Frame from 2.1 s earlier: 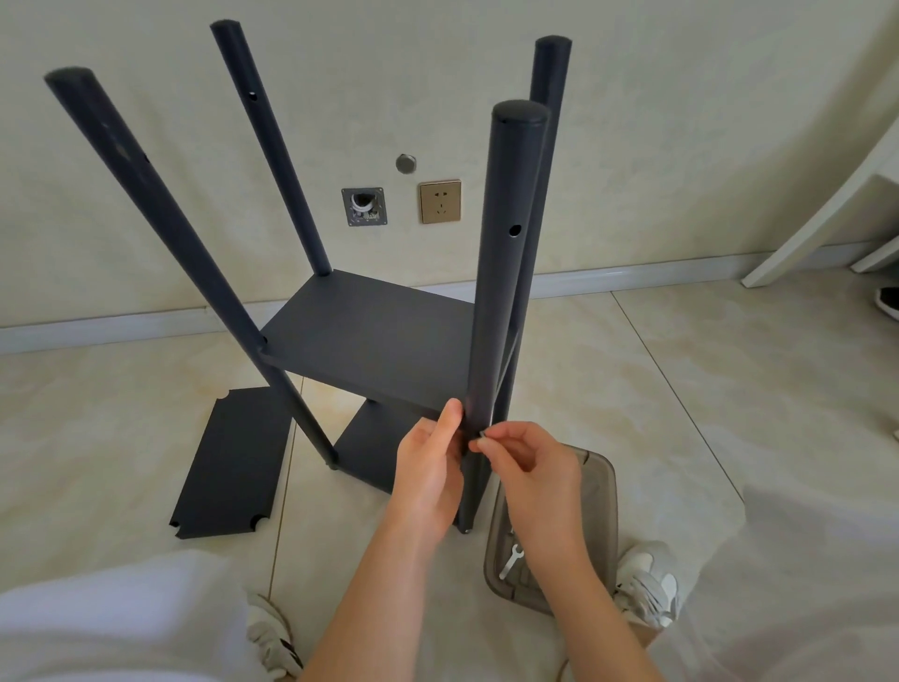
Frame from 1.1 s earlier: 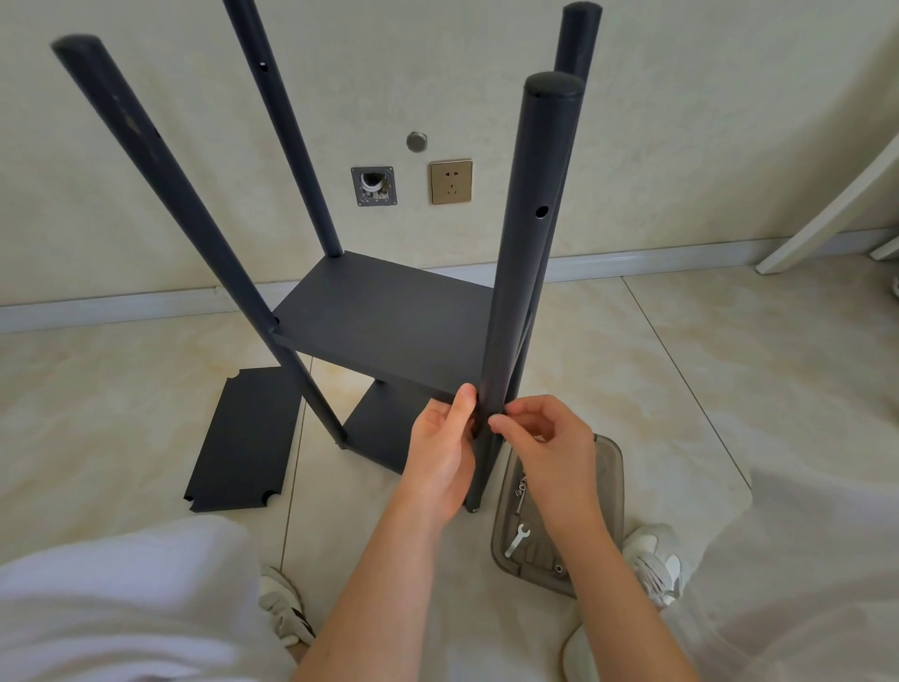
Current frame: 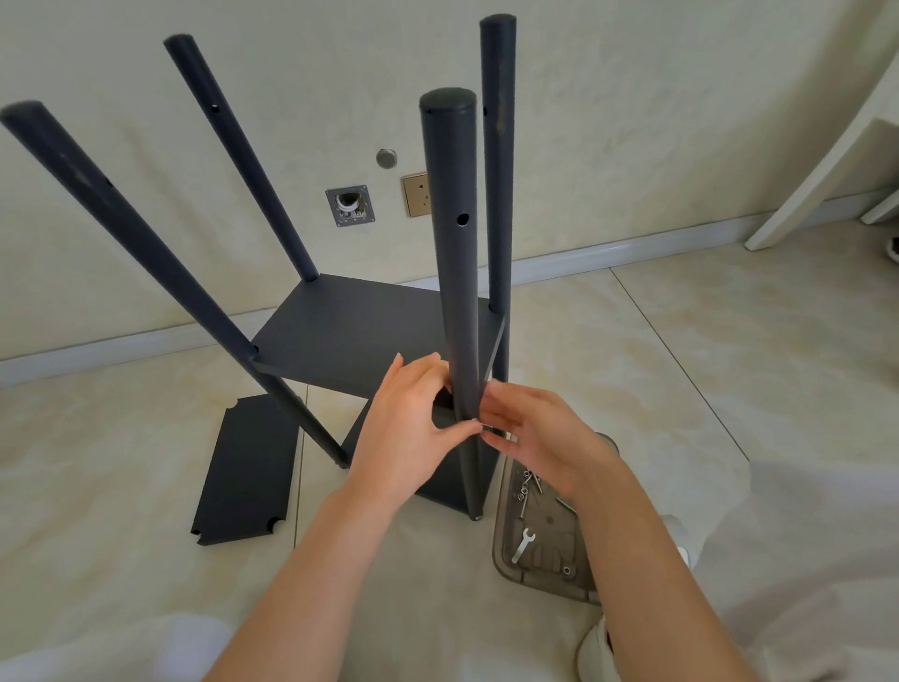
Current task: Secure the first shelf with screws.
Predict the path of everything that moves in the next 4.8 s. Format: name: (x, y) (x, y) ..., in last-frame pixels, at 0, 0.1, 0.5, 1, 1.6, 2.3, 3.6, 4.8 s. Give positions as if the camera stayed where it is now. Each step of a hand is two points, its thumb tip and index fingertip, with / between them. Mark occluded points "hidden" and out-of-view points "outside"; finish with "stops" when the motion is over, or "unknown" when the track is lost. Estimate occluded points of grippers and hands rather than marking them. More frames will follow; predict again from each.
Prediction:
black shelf rack: (382, 337) (381, 337) (383, 337) (383, 343) (389, 339) (387, 339) (380, 341) (257, 367)
left hand: (481, 418)/(463, 384) (482, 420)/(465, 384) (479, 420)/(477, 380) (479, 421)/(469, 387) (481, 416)/(465, 386) (478, 415)/(468, 381) (482, 416)/(470, 383) (333, 350)/(317, 337)
right hand: (481, 389)/(476, 387) (484, 367)/(474, 372) (472, 372)/(473, 359) (499, 363)/(488, 370) (550, 545)/(555, 547) (581, 554)/(580, 543) (502, 401)/(494, 402) (371, 328)/(371, 337)

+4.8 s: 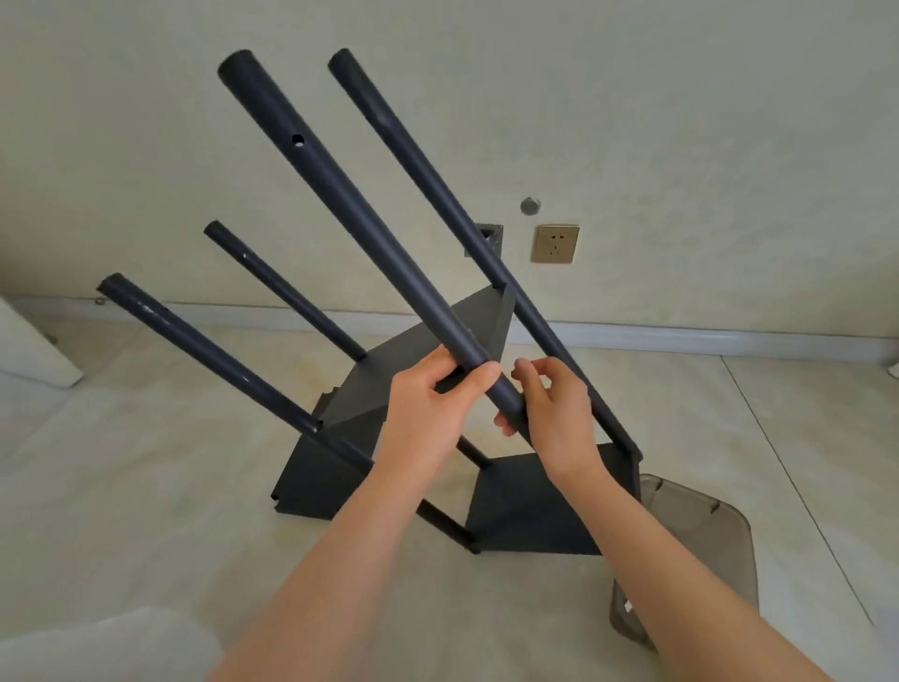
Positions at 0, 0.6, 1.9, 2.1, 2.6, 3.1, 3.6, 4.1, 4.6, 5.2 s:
black shelf rack: (419, 368) (356, 432) (382, 496) (382, 494) (387, 495) (386, 490) (383, 482) (378, 490) (379, 502) (379, 506)
silver screw: hidden (366, 445) (382, 521) (378, 523) (376, 520) (375, 520) (373, 528) (371, 549) (371, 574) (372, 578)
small metal nut: hidden hidden hidden hidden hidden (405, 488) (390, 502) hidden hidden hidden
left hand: (493, 371)/(490, 357) (369, 441)/(367, 436) (378, 514)/(383, 530) (381, 519)/(374, 552) (387, 517)/(380, 417) (382, 512)/(385, 438) (380, 527)/(382, 449) (377, 545)/(378, 468) (379, 569)/(377, 485) (379, 573)/(378, 489)
right hand: (521, 359)/(514, 367) (408, 410)/(416, 410) (414, 471)/(420, 470) (412, 475)/(418, 474) (410, 482)/(417, 486) (406, 478)/(402, 486) (385, 494)/(384, 500) (380, 523)/(384, 526) (378, 545)/(375, 547) (378, 551)/(370, 561)

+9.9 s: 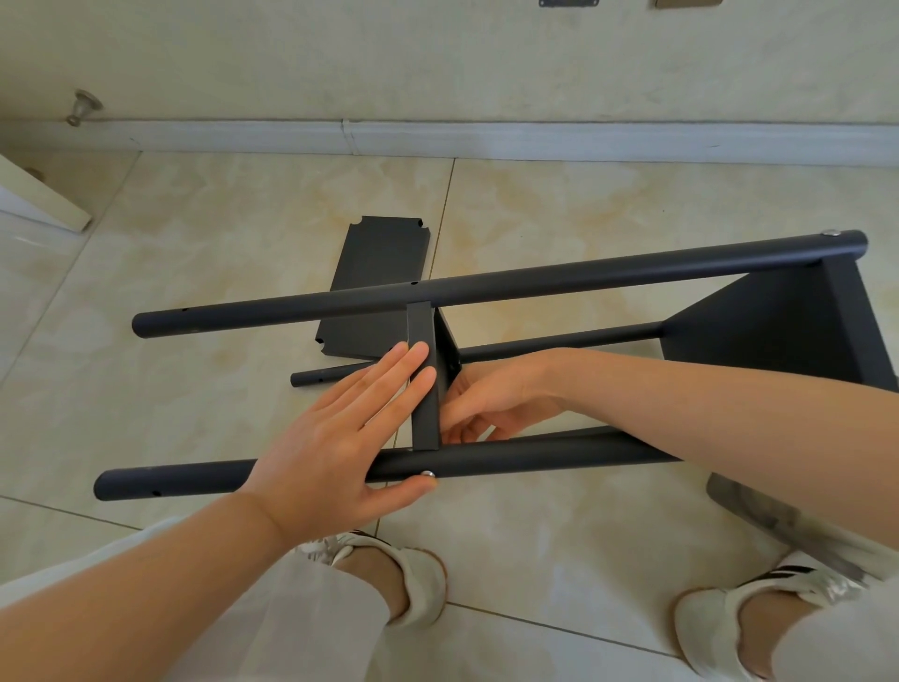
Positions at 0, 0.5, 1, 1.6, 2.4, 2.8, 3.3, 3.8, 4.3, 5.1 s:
black shelf rack: (431, 391) (431, 392) (431, 391) (432, 401) (433, 385) (436, 387) (432, 393) (433, 376) (440, 344) (447, 189)
silver screw: (427, 474) (427, 475) (427, 475) (429, 491) (428, 465) (428, 436) (426, 433) (431, 397) (460, 315) (468, 258)
left hand: (437, 472)/(427, 368) (436, 470)/(426, 367) (437, 472)/(427, 367) (440, 490)/(428, 382) (436, 461)/(428, 359) (444, 432)/(439, 342) (404, 435)/(404, 434) (329, 370)/(337, 374) (321, 273)/(340, 279) outside
right hand: (422, 430)/(419, 443) (426, 427)/(423, 443) (424, 429)/(427, 448) (428, 446)/(430, 459) (439, 427)/(442, 444) (460, 420)/(467, 440) (480, 432)/(484, 438) (501, 396)/(472, 400) (530, 321)/(492, 313) (598, 41)/(587, 39)

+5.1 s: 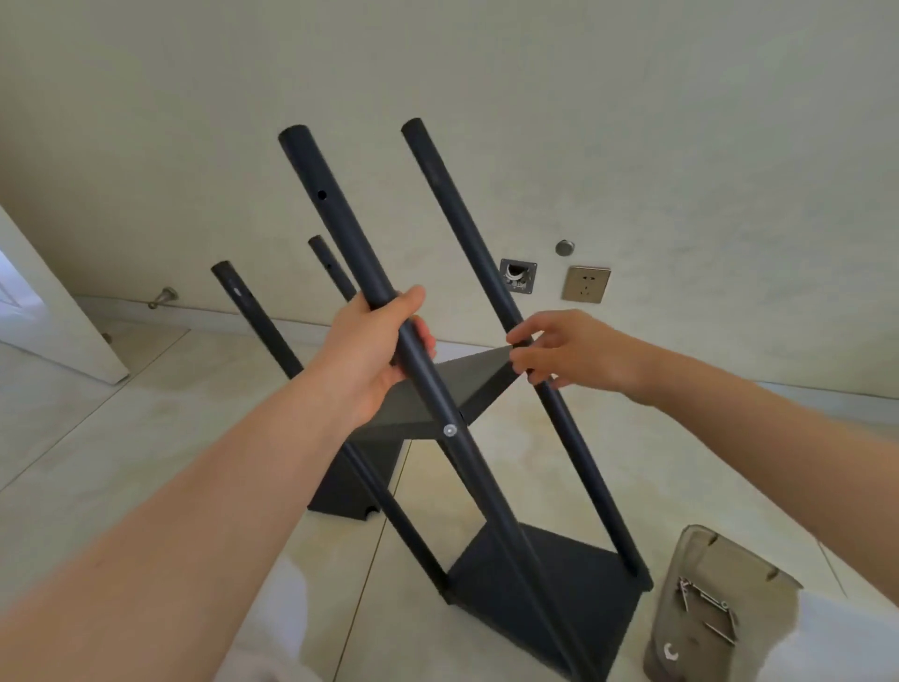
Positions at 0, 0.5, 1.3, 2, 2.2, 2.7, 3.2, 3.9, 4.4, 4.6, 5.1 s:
black shelf rack: (442, 398) (497, 409) (514, 390) (519, 399) (521, 401) (512, 398) (518, 398) (514, 401) (501, 397) stops
translucent plastic hardware box: (723, 612) (723, 612) (723, 612) (723, 612) (723, 612) (723, 612) (723, 612) (723, 612) (723, 612) (723, 612) (704, 613)
silver screw: (449, 430) (428, 458) (429, 441) (426, 451) stops
left hand: (421, 290)/(414, 294) (478, 301)/(460, 321) (482, 331)/(465, 346) (460, 378)/(443, 394) (456, 456)/(432, 455) (534, 485)/(545, 491) (535, 473)/(554, 483) (537, 472)/(548, 489) (534, 468)/(546, 474) stops
right hand: (507, 350)/(504, 346) (557, 323)/(553, 282) (575, 354)/(579, 328) (577, 405)/(572, 394) (577, 407)/(566, 395) (576, 404)/(561, 393) (580, 400)/(568, 390) (573, 406)/(561, 392) (644, 525)/(647, 534) (680, 585)/(695, 613) (614, 614)/(644, 601)

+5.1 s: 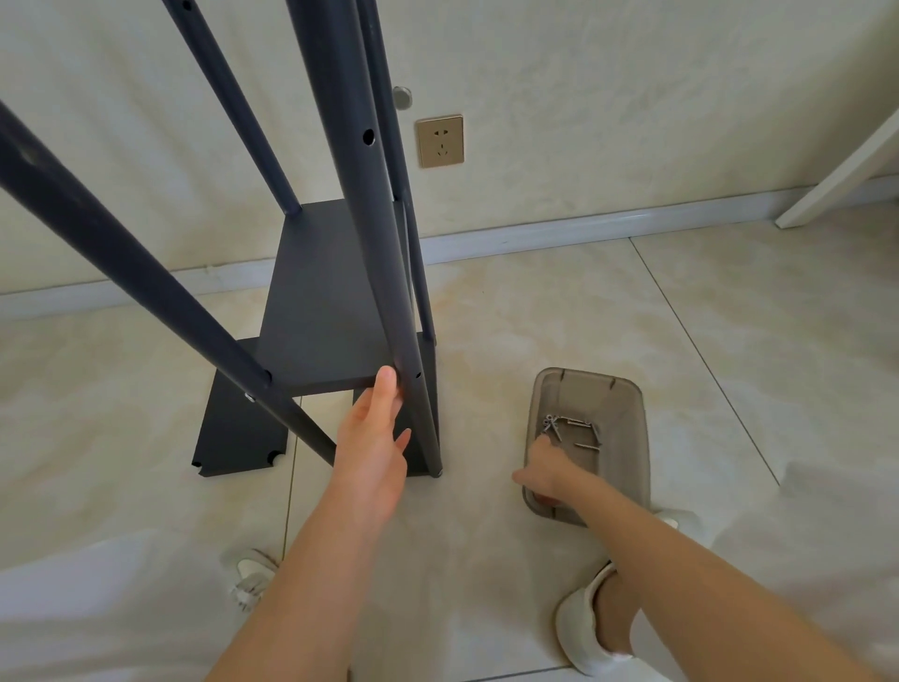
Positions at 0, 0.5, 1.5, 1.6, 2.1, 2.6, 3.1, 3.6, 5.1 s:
translucent plastic hardware box: (587, 447) (516, 464) stops
silver screw: (587, 447) (587, 447) hidden hidden hidden (442, 403) (415, 395) (414, 397) (409, 385)
right hand: (520, 470)/(547, 448) (465, 477)/(478, 491) (520, 481)/(516, 472) (519, 480)/(516, 467) (522, 486)/(519, 485) (464, 408)/(459, 402) (451, 402)/(443, 391) (449, 402)/(442, 394) (432, 384)/(430, 374)

